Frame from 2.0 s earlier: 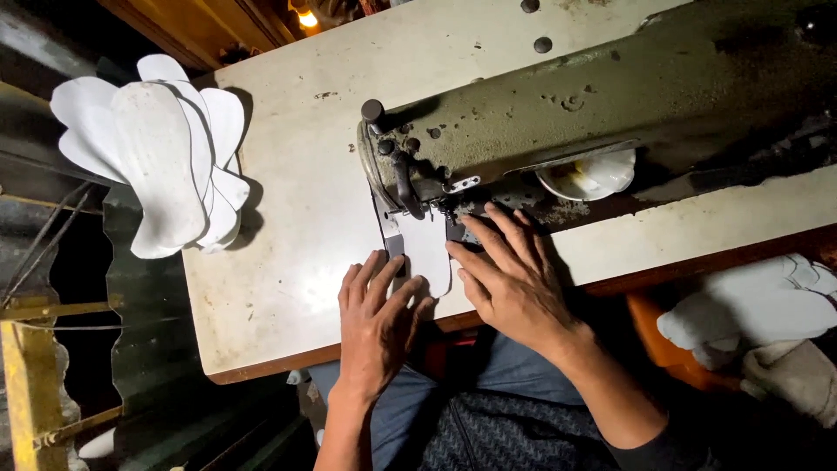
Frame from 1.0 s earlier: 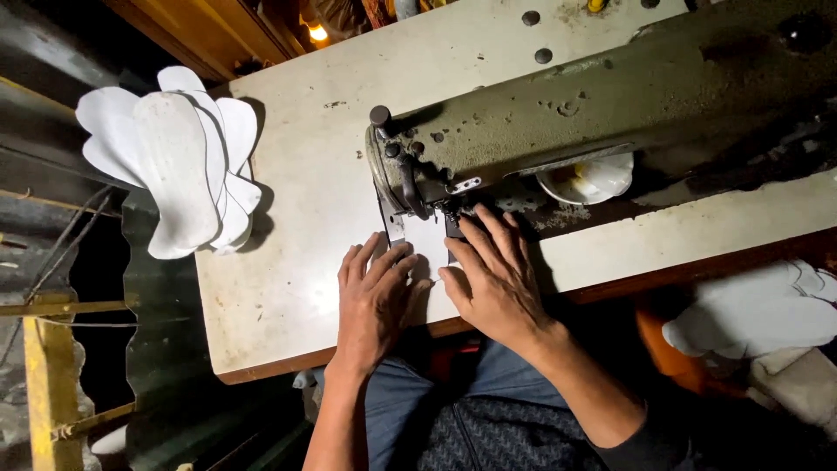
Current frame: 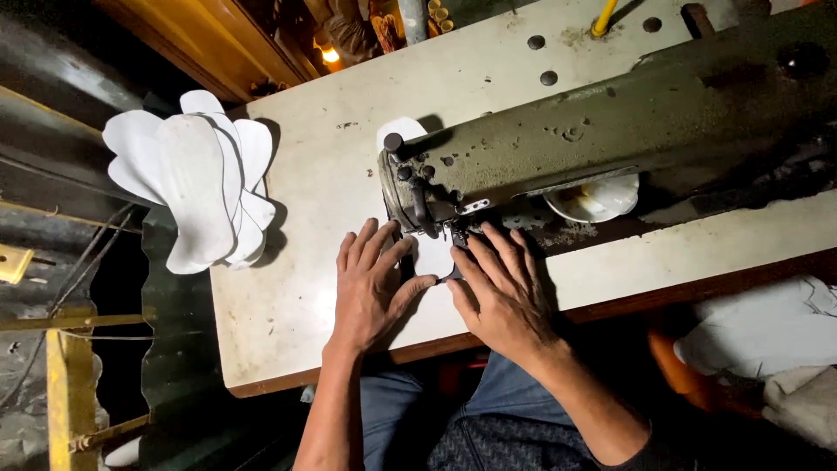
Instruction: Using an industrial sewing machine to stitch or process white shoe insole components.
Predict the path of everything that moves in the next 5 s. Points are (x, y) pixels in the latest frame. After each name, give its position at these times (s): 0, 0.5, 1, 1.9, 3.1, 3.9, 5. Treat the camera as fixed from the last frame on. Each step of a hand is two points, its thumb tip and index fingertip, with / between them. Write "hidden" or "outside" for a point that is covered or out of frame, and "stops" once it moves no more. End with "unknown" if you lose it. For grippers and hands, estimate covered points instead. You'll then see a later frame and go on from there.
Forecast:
white shoe insole: (429, 243) (428, 237) (407, 163) (364, 186) (457, 280) (454, 280) (437, 262)
left hand: (437, 284)/(412, 240) (438, 274)/(407, 220) (440, 269)/(418, 197) (438, 265)/(405, 202) (514, 348)/(483, 294) (490, 348)/(480, 312) (463, 326)/(459, 301)
right hand: (450, 280)/(453, 251) (449, 280)/(449, 257) (447, 275)/(450, 250) (449, 277)/(453, 240) (501, 264)/(475, 242) (493, 265)/(473, 244) (479, 265)/(468, 247)

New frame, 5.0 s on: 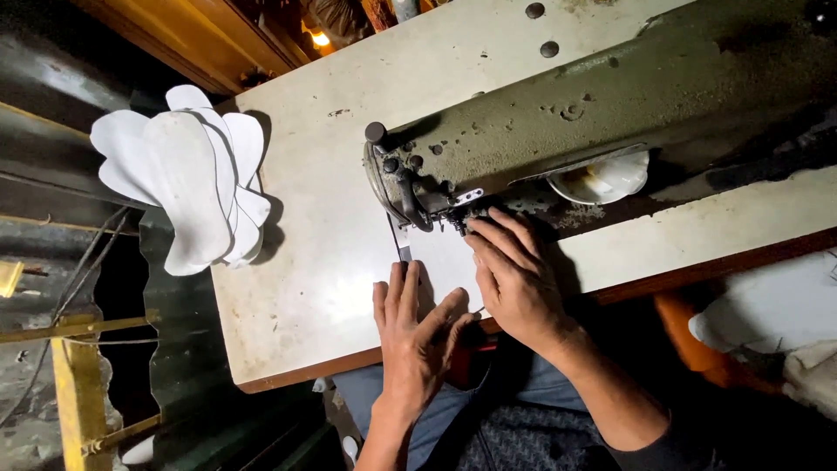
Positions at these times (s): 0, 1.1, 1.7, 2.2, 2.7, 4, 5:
white shoe insole: (435, 251) (431, 236) (430, 235) (431, 232) (428, 209) (375, 137) (387, 194)
left hand: (466, 316)/(460, 290) (450, 296)/(444, 271) (443, 284)/(433, 261) (435, 273)/(424, 252) (429, 261)/(416, 242) (429, 249)/(403, 192) (431, 247)/(397, 243)
right hand: (479, 253)/(467, 235) (472, 260)/(467, 238) (454, 268)/(462, 239) (451, 266)/(460, 238) (449, 267)/(453, 242) (442, 272)/(456, 227) outside

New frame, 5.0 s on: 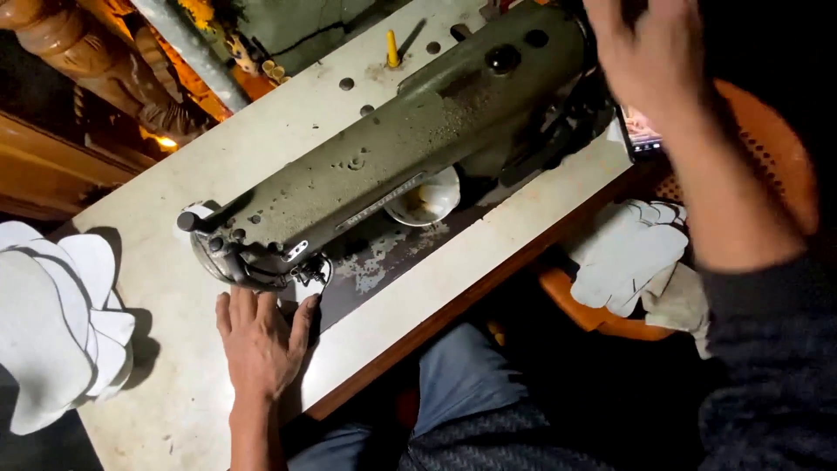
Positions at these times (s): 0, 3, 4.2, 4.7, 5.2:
white shoe insole: (255, 268) (314, 311) (307, 302) (299, 293) (292, 293)
left hand: (311, 304)/(281, 311) (358, 391)/(329, 367) (342, 375)/(330, 358) (335, 363)/(320, 348) (324, 353)/(316, 339)
right hand: outside/(612, 9) (794, 114)/(752, 107) unknown

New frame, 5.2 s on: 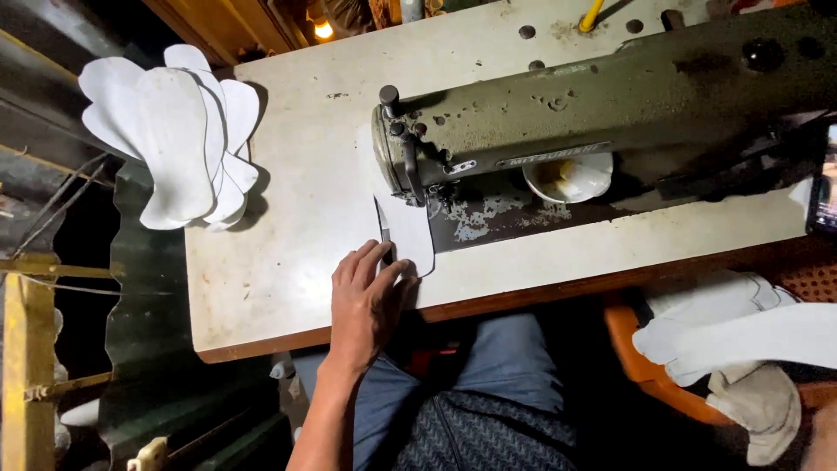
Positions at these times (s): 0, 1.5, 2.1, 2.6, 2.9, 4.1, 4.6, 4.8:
white shoe insole: (403, 213) (374, 169) (373, 154) (370, 143) (370, 134) (343, 134) (182, 144) (182, 144)
white shoe insole: (765, 338) (453, 338) (444, 307) (440, 288) (438, 280) (423, 252) (416, 246) (413, 244)
left hand: (408, 280)/(407, 265) (401, 245)/(397, 232) (395, 233)/(398, 222) (410, 227)/(397, 211) (405, 219)/(396, 203) (346, 206)/(337, 197) (218, 213)/(181, 195) (286, 267)/(268, 251)
right hand: (808, 341)/(809, 324) (476, 316)/(448, 284) (450, 277)/(435, 264) (450, 261)/(433, 251) (451, 255)/(429, 242) (451, 258)/(431, 251) (434, 269)/(429, 264) (434, 270)/(429, 267)

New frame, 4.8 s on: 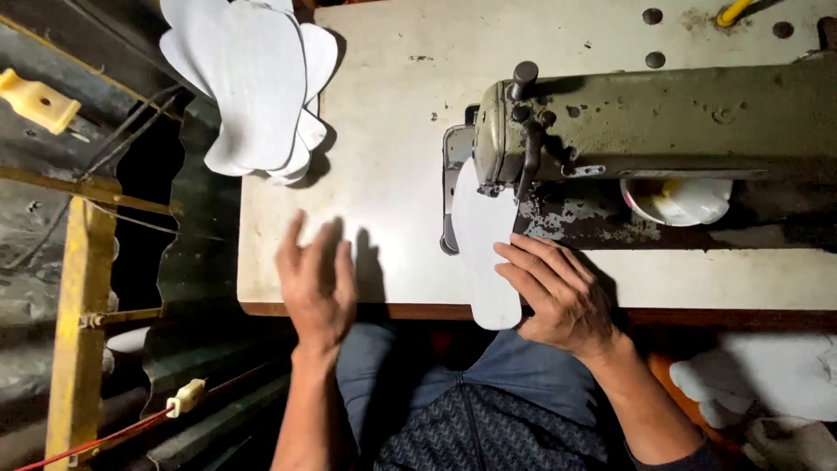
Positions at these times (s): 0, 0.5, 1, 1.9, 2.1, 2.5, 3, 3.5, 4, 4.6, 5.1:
white shoe insole: (487, 242) (492, 226) (499, 229) (487, 201) (477, 188) (467, 189) (467, 168) (470, 154) (495, 185) (495, 170) (495, 167)
left hand: (346, 240)/(331, 221) (497, 334)/(490, 283) (490, 310)/(483, 273) (489, 278)/(479, 247) (463, 290)/(456, 267) (461, 416)/(469, 380) (454, 414)/(461, 378) (438, 315)/(443, 309) (495, 242)/(479, 193) (490, 238)/(481, 172) (491, 232)/(482, 166)
right hand: (505, 275)/(499, 269) (511, 301)/(503, 268) (516, 312)/(515, 279) (513, 267)/(511, 260) (498, 264)/(497, 250) (492, 264)/(492, 245) (486, 259)/(489, 238) (496, 260)/(495, 233) (514, 264)/(513, 232) (504, 270)/(507, 226) (501, 274)/(509, 221)

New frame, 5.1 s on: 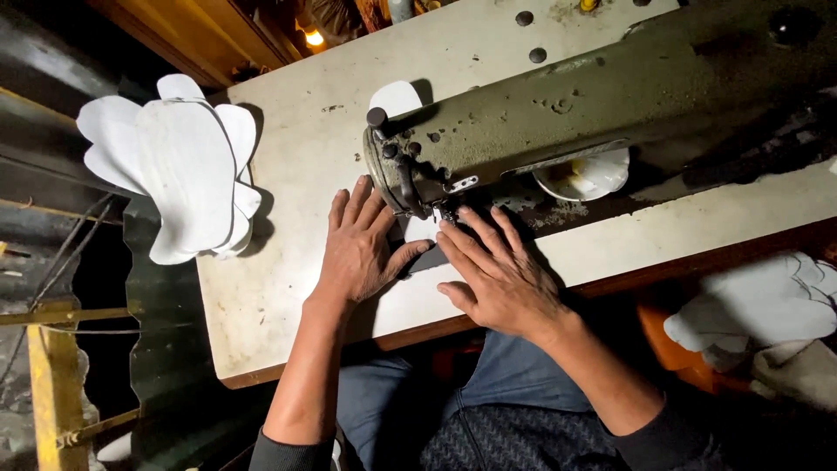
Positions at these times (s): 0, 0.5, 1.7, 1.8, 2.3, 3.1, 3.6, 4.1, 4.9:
white shoe insole: (411, 190) (403, 148) (352, 222) (349, 240) (426, 272) (426, 281) (425, 269) (425, 255) (423, 240)
left hand: (429, 248)/(405, 190) (426, 242)/(402, 186) (425, 263)/(393, 226) (432, 272)/(398, 235) (450, 316)/(432, 282) (424, 359)/(416, 330) (425, 347)/(416, 318) (427, 334)/(418, 305) (428, 308)/(419, 285)
right hand: (441, 286)/(434, 236) (437, 284)/(438, 230) (435, 288)/(441, 230) (436, 289)/(442, 231) (449, 279)/(447, 232) (449, 274)/(443, 235) (459, 265)/(447, 238) (465, 265)/(451, 239) (465, 262)/(455, 236)

